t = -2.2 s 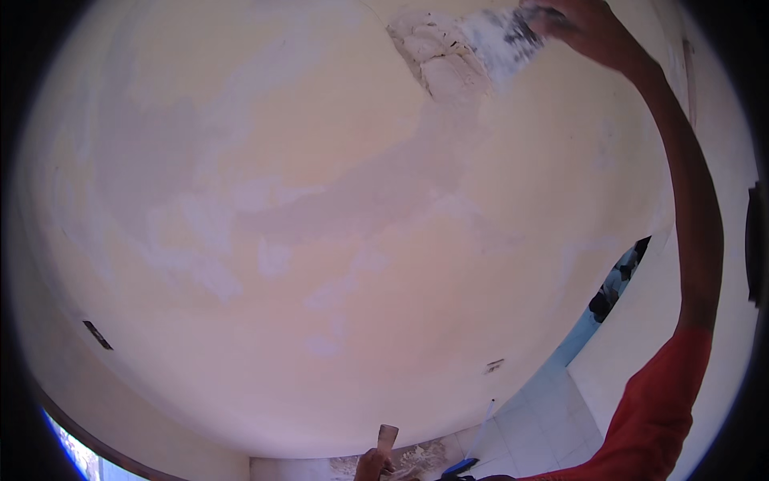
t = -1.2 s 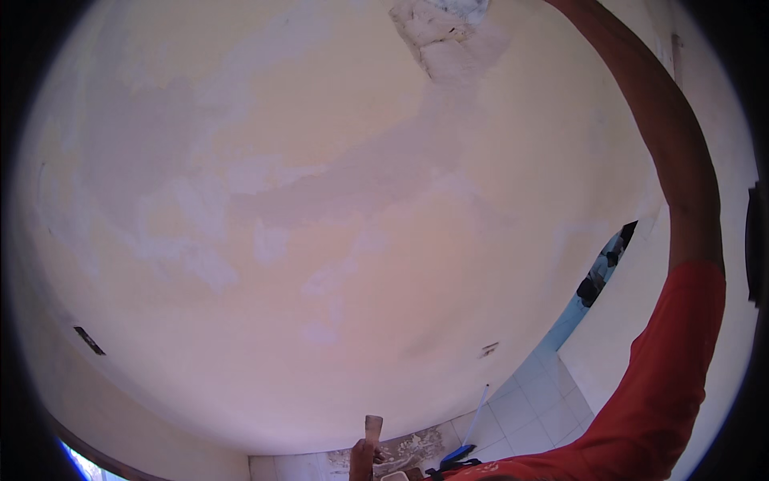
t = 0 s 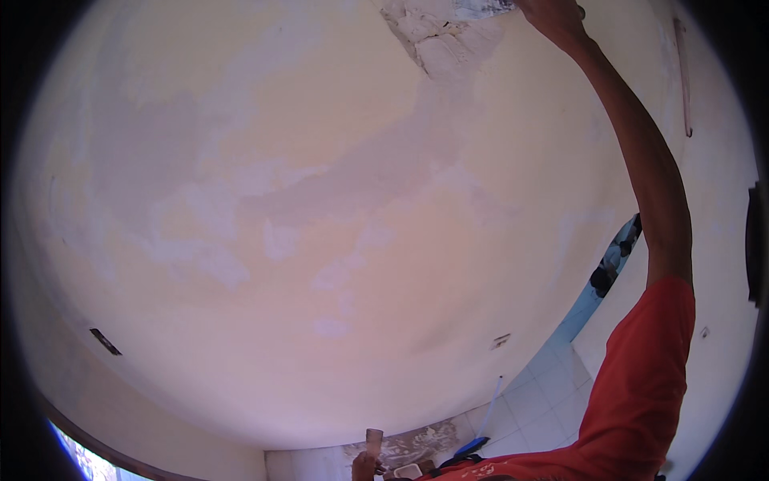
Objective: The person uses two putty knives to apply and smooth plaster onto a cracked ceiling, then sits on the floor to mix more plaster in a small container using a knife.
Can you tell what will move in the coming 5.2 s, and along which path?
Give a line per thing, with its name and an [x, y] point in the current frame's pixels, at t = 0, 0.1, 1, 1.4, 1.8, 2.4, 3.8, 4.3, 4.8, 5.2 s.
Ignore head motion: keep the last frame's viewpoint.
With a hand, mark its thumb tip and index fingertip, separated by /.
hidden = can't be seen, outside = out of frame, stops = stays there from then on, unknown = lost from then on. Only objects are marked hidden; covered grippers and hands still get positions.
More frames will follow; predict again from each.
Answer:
wide putty knife: [493, 6] [496, 8] [445, 1] outside outside outside [469, 311] [441, 381] [446, 360] [462, 368]
narrow putty knife: [374, 446] [374, 447] [374, 450] [367, 453] [369, 450] [374, 450] [391, 379] [397, 395] [411, 401] [402, 400]
left hand: [373, 451]/[377, 452] [373, 451]/[378, 452] [373, 455]/[377, 456] [371, 455]/[375, 457] [372, 454]/[377, 456] [377, 452]/[382, 455] [383, 394]/[393, 397] [387, 403]/[393, 407] [397, 414]/[400, 416] [392, 407]/[398, 412]
right hand: outside [519, 2]/outside outside outside outside outside [479, 299]/[477, 305] [442, 370]/[440, 367] [445, 354]/[444, 358] [458, 368]/[445, 373]

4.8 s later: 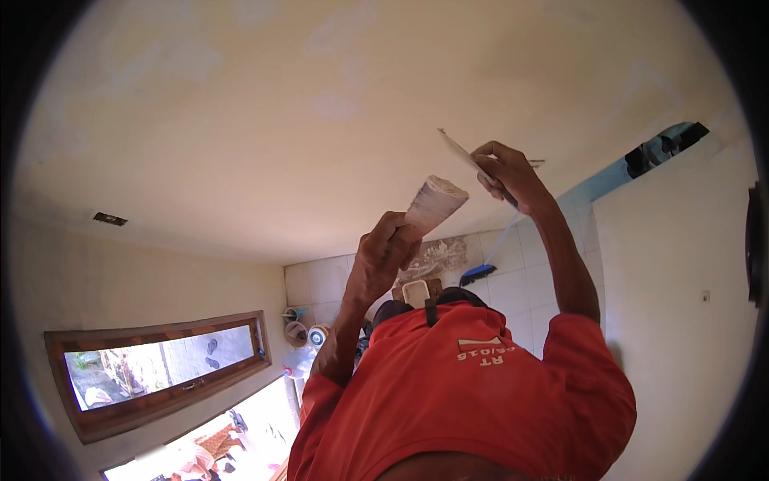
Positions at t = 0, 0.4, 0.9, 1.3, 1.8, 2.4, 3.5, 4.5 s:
wide putty knife: [477, 167] [497, 183] [492, 189] [481, 205] [482, 176] [470, 193] [483, 200] [482, 181]
narrow putty knife: [428, 213] [416, 209] [436, 216] [432, 217] [428, 218] [447, 222] [426, 221] [418, 193]
left hand: [408, 229]/[411, 232] [402, 218]/[410, 226] [419, 222]/[429, 236] [417, 224]/[424, 236] [412, 229]/[415, 241] [429, 226]/[434, 241] [410, 227]/[414, 239] [405, 222]/[408, 195]
right hand: [477, 159]/[474, 164] [492, 180]/[474, 184] [489, 180]/[482, 185] [475, 187]/[483, 191] [481, 173]/[484, 179] [470, 180]/[473, 188] [475, 193]/[473, 201] [489, 188]/[496, 181]

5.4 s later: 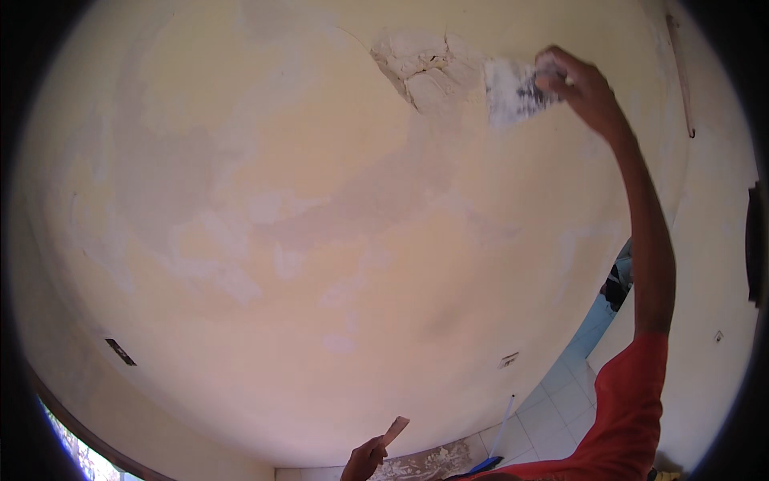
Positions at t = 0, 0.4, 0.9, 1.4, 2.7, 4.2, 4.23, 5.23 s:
wide putty knife: [529, 88] [499, 45] [492, 46] [513, 21] [507, 42] [505, 359] [496, 379] [418, 435]
narrow putty knife: [392, 434] [405, 438] [405, 438] [406, 439] [401, 442] [394, 444] [393, 443] [363, 455]
left hand: [384, 448]/[389, 442] [401, 451]/[402, 445] [400, 453]/[403, 448] [401, 455]/[401, 448] [394, 454]/[400, 451] [394, 453]/[397, 455] [393, 453]/[396, 454] [366, 459]/[372, 459]
right hand: [540, 79]/[541, 68] [504, 33]/[509, 28] [498, 36]/[502, 34] [525, 19]/[525, 22] [522, 40]/[535, 40] [501, 349]/[501, 353] [494, 366]/[491, 372] [431, 440]/[424, 446]

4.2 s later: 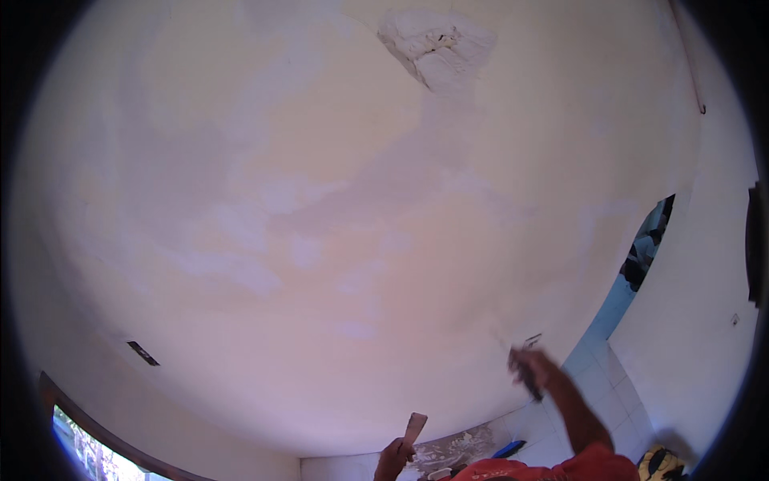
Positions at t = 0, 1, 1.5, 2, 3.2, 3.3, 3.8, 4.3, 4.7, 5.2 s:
wide putty knife: [517, 363] [439, 423] [416, 419] [396, 402] [388, 387] [390, 386] [396, 396] [400, 399] [393, 394] [397, 386]
narrow putty knife: [412, 432] [381, 445] [406, 446] hidden [416, 420] [418, 416] [426, 393] [439, 376] [426, 406] [422, 398]
left hand: [413, 442]/[415, 444] [385, 450]/[391, 450] [405, 444]/[403, 441] [411, 426]/[415, 430] [395, 404]/[405, 407] [394, 406]/[403, 406] [395, 410]/[402, 405] [395, 416]/[402, 420] [395, 416]/[402, 426] [406, 413]/[408, 419]
right hand: [514, 350]/[511, 356] [452, 427]/[444, 434] [428, 430]/[424, 433] [425, 406]/[422, 407] [426, 417]/[418, 430] [427, 414]/[419, 426] [433, 397]/[428, 412] [448, 380]/[444, 394] [439, 409]/[442, 421] [432, 403]/[433, 418]

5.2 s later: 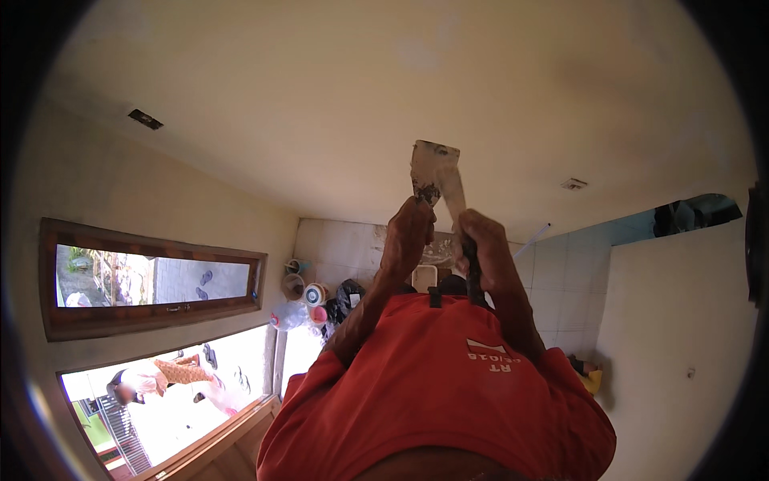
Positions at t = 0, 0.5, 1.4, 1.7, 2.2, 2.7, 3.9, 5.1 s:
wide putty knife: [428, 176] [446, 166] [445, 162] [443, 165] [433, 171] [436, 173] [434, 179] [429, 190]
narrow putty knife: [455, 202] [444, 206] [450, 199] [444, 203] [454, 189] [488, 161] [483, 195] [503, 188]
left hand: [428, 212]/[427, 220] [434, 208]/[435, 209] [435, 206]/[435, 210] [431, 209]/[434, 209] [433, 204]/[433, 211] [432, 198]/[429, 209] [430, 203]/[421, 206] [416, 205]/[430, 219]
right hand: [466, 212]/[459, 232] [462, 215]/[456, 233] [461, 202]/[454, 219] [460, 206]/[450, 222] [464, 197]/[456, 212] [493, 169]/[484, 183] [493, 198]/[489, 215] [509, 204]/[500, 193]

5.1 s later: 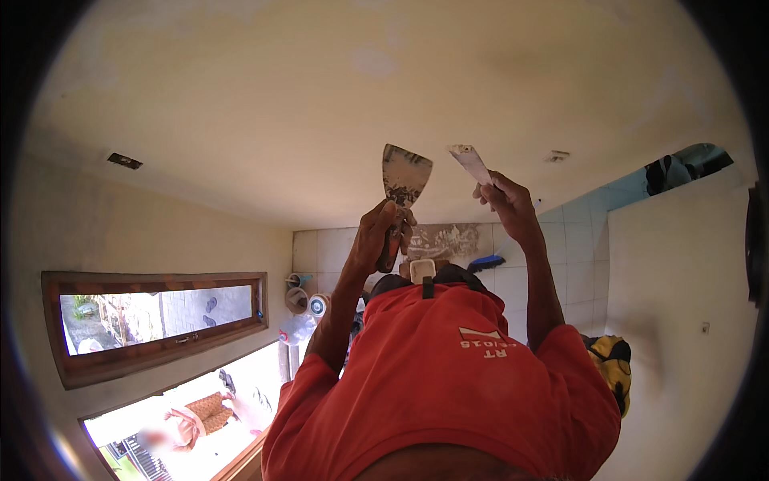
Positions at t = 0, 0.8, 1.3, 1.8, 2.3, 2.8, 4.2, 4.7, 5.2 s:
wide putty knife: [402, 186] [418, 186] [422, 173] [387, 176] [391, 224] [410, 241] [424, 240] [429, 233] [421, 236]
narrow putty knife: [478, 172] [467, 167] [472, 178] [494, 162] hidden hidden hidden hidden hidden
left hand: [392, 204]/[409, 215] [395, 200]/[409, 211] [403, 198]/[411, 172] [379, 205]/[382, 196] [385, 244]/[389, 245] [405, 257]/[408, 254] [417, 252]/[419, 252] [422, 248]/[424, 248] [416, 249]/[418, 250]
right hand: [486, 187]/[476, 178] [495, 181]/[482, 161] [486, 192]/[479, 191] [520, 176]/[505, 188] unknown

